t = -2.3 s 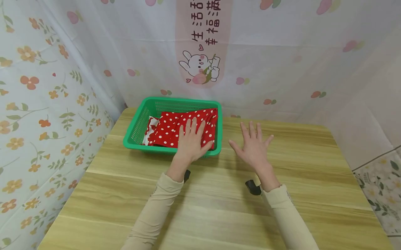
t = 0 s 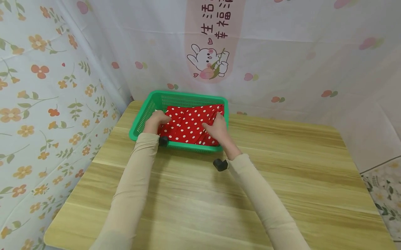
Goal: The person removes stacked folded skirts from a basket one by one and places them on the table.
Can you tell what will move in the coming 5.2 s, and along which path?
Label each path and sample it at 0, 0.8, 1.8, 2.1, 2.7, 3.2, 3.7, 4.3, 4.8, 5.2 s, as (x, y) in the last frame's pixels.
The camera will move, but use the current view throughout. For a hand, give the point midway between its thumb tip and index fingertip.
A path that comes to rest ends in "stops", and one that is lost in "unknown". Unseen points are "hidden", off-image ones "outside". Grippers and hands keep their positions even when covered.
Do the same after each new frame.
red skirt with white polka dots: (189, 125) (189, 124) (189, 119) (189, 120) (191, 117) (198, 110) (215, 103) (241, 99) (266, 101) (282, 102)
left hand: (170, 120) (173, 123) (168, 111) (167, 112) (168, 109) (177, 101) (190, 94) (213, 87) (237, 84) (251, 86)
right hand: (213, 118) (209, 122) (210, 115) (210, 114) (212, 111) (223, 102) (240, 96) (267, 93) (293, 94) (308, 96)

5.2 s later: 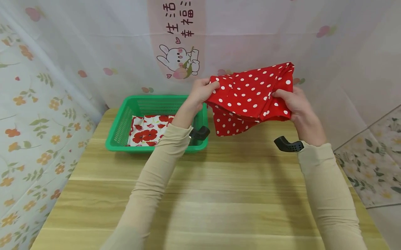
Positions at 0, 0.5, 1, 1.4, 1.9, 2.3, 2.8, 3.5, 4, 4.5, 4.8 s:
red skirt with white polka dots: (250, 96) (255, 111) (254, 120) (252, 126) (250, 131) (249, 133) stops
left hand: (221, 83) (231, 96) (232, 107) (231, 116) (231, 125) (229, 134) (227, 136) (227, 135) (231, 131) (230, 118) (216, 112)
right hand: (276, 88) (278, 104) (277, 115) (275, 123) (273, 128) (272, 130) (276, 131) (279, 134) (276, 124) (261, 112) (250, 108)

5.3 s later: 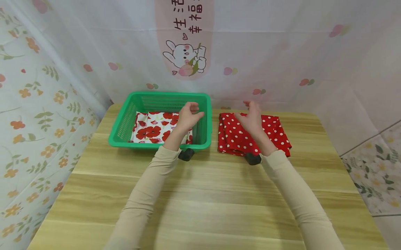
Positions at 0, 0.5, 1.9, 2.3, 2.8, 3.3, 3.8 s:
left hand: (203, 108) (188, 109) (145, 118) (140, 122) (142, 122) (142, 126) (143, 130)
right hand: (242, 108) (228, 108) (193, 116) (187, 122) (187, 125) stops

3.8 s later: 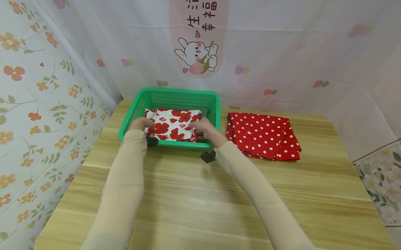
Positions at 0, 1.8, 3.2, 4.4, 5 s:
white skirt with red flowers: (172, 125) (177, 124) (174, 112) (149, 116) (137, 137)
right hand: (194, 124) (197, 123) (197, 104) (181, 109) (169, 134)

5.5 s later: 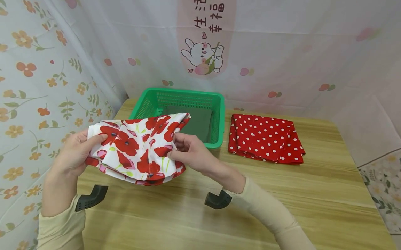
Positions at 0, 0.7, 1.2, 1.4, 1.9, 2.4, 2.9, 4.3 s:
white skirt with red flowers: (138, 148) (142, 171) (148, 179) (151, 181) (155, 184) (157, 186) stops
left hand: (110, 135) (115, 161) (122, 170) (125, 173) (131, 176) (134, 179) (133, 184) (135, 157)
right hand: (169, 152) (170, 176) (175, 187) (180, 190) (184, 194) (184, 195) (187, 203) (195, 170)

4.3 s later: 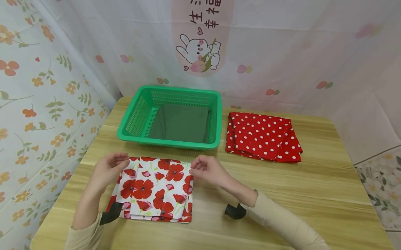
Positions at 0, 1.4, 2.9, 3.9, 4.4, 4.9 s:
left hand: (129, 159) (146, 119) (157, 104) (159, 112) unknown
right hand: (193, 171) (193, 128) (199, 109) (204, 114) (201, 115) (200, 118)

